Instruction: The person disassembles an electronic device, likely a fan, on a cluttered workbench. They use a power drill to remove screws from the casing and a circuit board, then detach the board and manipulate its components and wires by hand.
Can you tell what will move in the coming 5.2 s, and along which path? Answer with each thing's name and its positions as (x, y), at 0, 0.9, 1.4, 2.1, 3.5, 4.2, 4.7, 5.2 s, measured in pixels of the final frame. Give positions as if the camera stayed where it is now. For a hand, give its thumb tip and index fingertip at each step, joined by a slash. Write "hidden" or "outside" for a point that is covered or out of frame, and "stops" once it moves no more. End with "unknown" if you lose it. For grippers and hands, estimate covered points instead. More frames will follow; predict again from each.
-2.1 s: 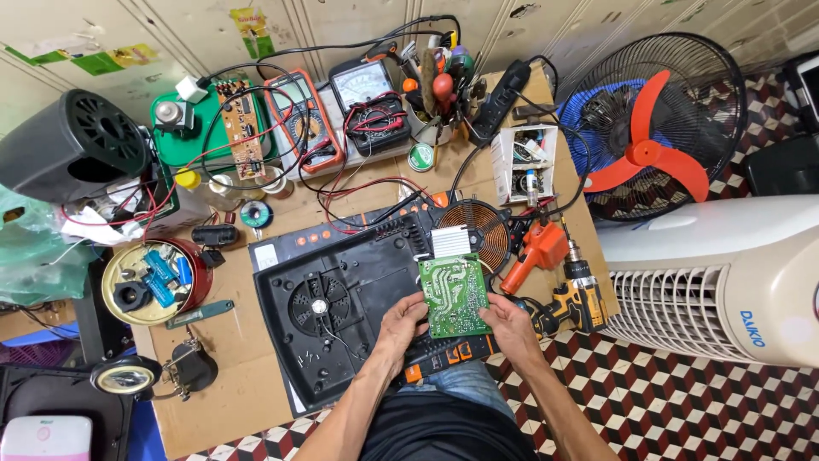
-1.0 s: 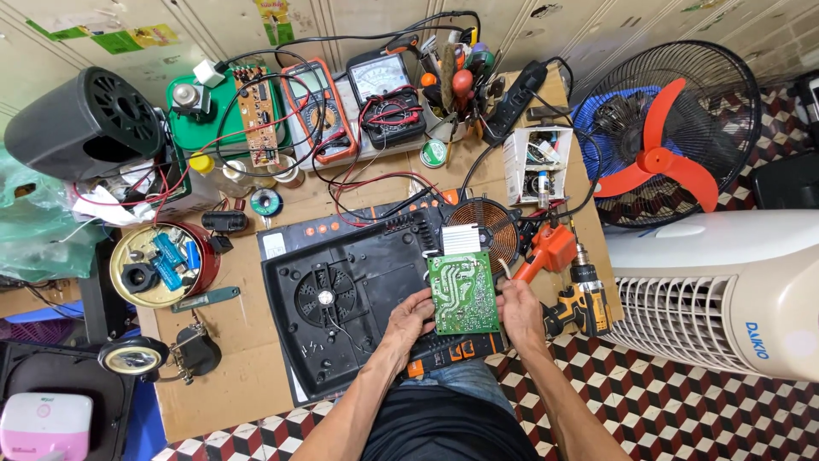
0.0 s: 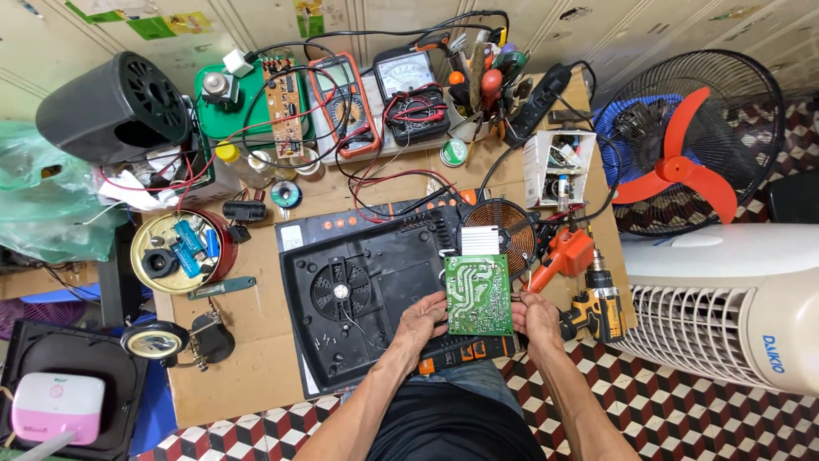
circuit board with heatsink: (479, 288) (481, 287) (463, 291) (412, 292) (421, 286) (426, 288) stops
left hand: (445, 310)/(447, 293) (439, 306)/(443, 292) (436, 293)/(436, 293) (404, 297)/(406, 298) (429, 301)/(422, 293) (432, 301)/(426, 290) stops
right hand: (527, 293)/(518, 293) (528, 291)/(518, 295) (477, 313)/(476, 302) (476, 340)/(474, 332) (454, 296)/(456, 301) (456, 299)/(457, 306) (454, 305)/(452, 313) (456, 299)/(457, 315)

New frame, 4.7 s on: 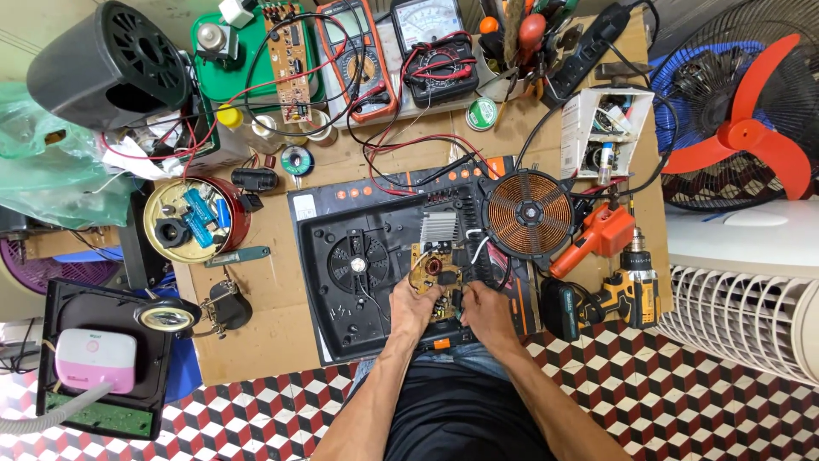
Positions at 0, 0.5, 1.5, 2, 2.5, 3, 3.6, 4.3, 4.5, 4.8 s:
left hand: (440, 287)/(435, 273) (439, 290)/(436, 279) (441, 288)/(439, 278) (442, 291)/(437, 279) (442, 291)/(438, 278) (440, 287)/(438, 278) (438, 287)/(437, 279) (432, 294)/(431, 285) (439, 306)/(436, 291) (440, 307)/(435, 292)
right hand: (463, 289)/(461, 297) (466, 283)/(466, 299) (463, 282)/(460, 299) (465, 287)/(470, 304) (469, 286)/(471, 300) (465, 287)/(464, 302) (465, 288)/(460, 302) (448, 313)/(458, 317) (452, 308)/(461, 318) (451, 312)/(461, 327)

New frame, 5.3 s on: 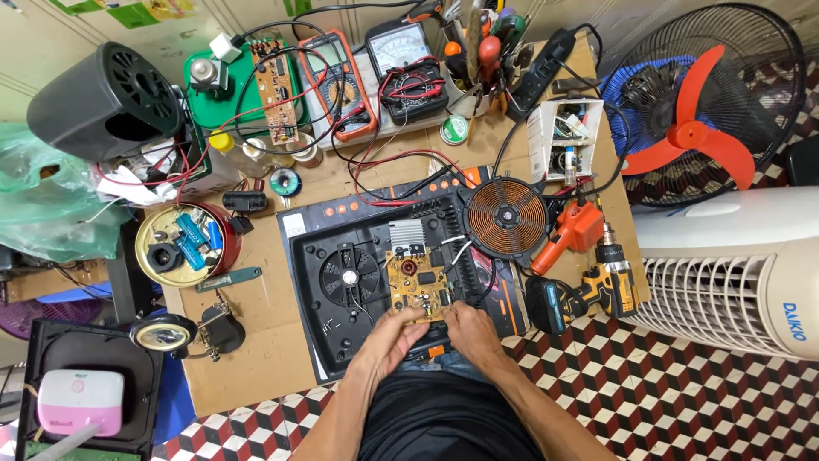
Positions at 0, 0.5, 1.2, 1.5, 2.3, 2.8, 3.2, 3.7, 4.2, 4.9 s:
circuit board with heatsink: (416, 278) (420, 283) (415, 291) (417, 286) (416, 289) (411, 293) (412, 294) (413, 293) (414, 294) (420, 304)
left hand: (418, 308)/(421, 304) (434, 327)/(439, 321) (444, 329)/(445, 327) (445, 324)/(448, 322) (436, 325)/(431, 317) (433, 323)/(433, 318) (432, 325)/(433, 318) (436, 325)/(433, 318) (418, 321)/(416, 318) (410, 295)/(422, 308)
right hand: (449, 309)/(451, 315) (449, 311)/(458, 324) (443, 321)/(456, 335) (446, 325)/(458, 334) (455, 307)/(452, 300) (438, 304)/(432, 299) (447, 288)/(442, 281) (449, 294)/(448, 288) (453, 291)/(447, 280) (452, 292)/(457, 296)

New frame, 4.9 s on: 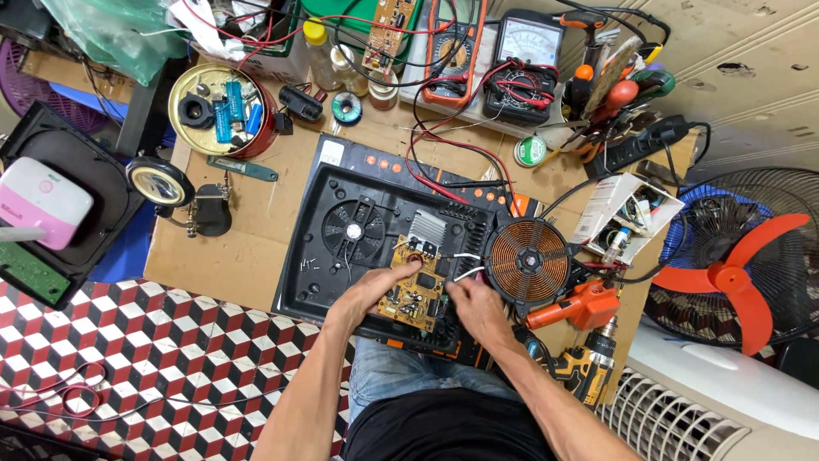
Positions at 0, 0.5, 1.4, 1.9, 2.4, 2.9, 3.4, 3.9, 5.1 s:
left hand: (413, 264)/(413, 282) (433, 280)/(426, 276) (437, 284)/(426, 279) (437, 282)/(425, 280) (434, 283)/(427, 276) (434, 286)/(424, 280) (432, 287)/(423, 282) stops
right hand: (450, 284)/(451, 290) (444, 292)/(445, 309) (449, 294)/(454, 302) (447, 297)/(449, 310) (454, 289)/(451, 303) (449, 292)/(453, 305) (452, 294)/(455, 307) (452, 297)/(451, 309) (450, 300)/(449, 318)

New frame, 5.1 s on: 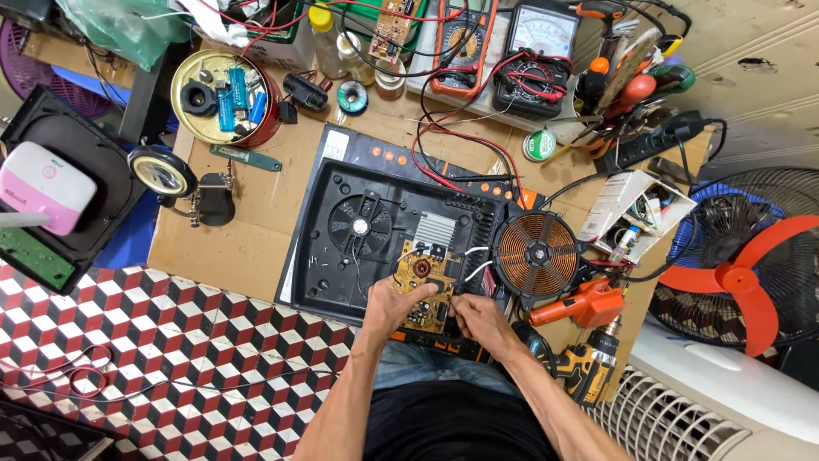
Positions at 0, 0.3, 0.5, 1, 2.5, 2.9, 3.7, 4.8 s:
circuit board with heatsink: (425, 280) (424, 278) (426, 278) (431, 275) (424, 267) (424, 254) (403, 244) (441, 261)
red-handled screwdriver: (635, 92) (635, 92) (635, 92) (635, 92) (635, 92) (635, 92) (624, 54) (421, 371)
left hand: (432, 288)/(426, 282) (432, 288)/(426, 280) (434, 285)/(425, 281) (441, 285)/(425, 276) (436, 278)/(421, 264) (406, 248)/(394, 230) (389, 263)/(392, 256) (451, 274)/(462, 272)
right hand: (455, 299)/(454, 318) (453, 295)/(459, 312) (457, 298)/(459, 308) (452, 307)/(457, 301) (445, 297)/(447, 290) (515, 252)/(505, 249) (626, 57)/(649, 40) (412, 383)/(419, 377)

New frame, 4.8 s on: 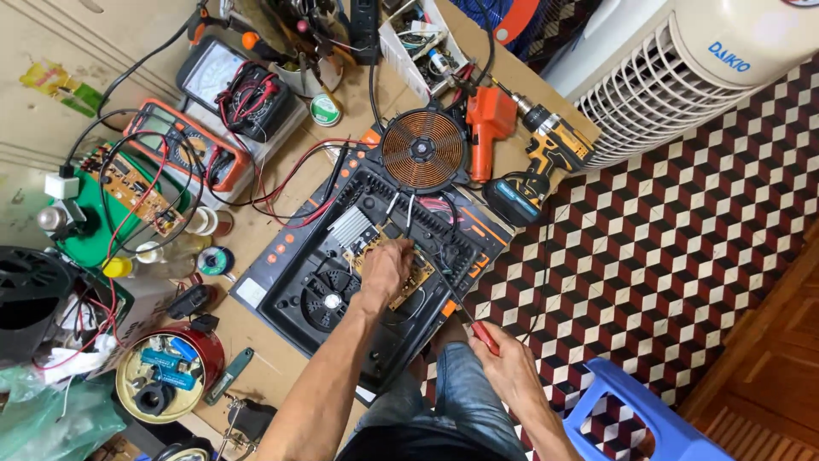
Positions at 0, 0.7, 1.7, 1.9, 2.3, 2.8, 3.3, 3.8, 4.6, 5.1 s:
red-handled screwdriver: (473, 323) (453, 309) (448, 314) (445, 312) (445, 309) (443, 312) (448, 317) (450, 312) (454, 310) (459, 306)
right hand: (473, 339)/(477, 327) (455, 316)/(452, 317) (446, 323)/(442, 321) (444, 318)/(439, 319) (445, 316)/(440, 316) (444, 318)/(437, 318) (447, 328)/(444, 319) (452, 317)/(444, 319) (457, 310)/(447, 319) (463, 300)/(454, 317)

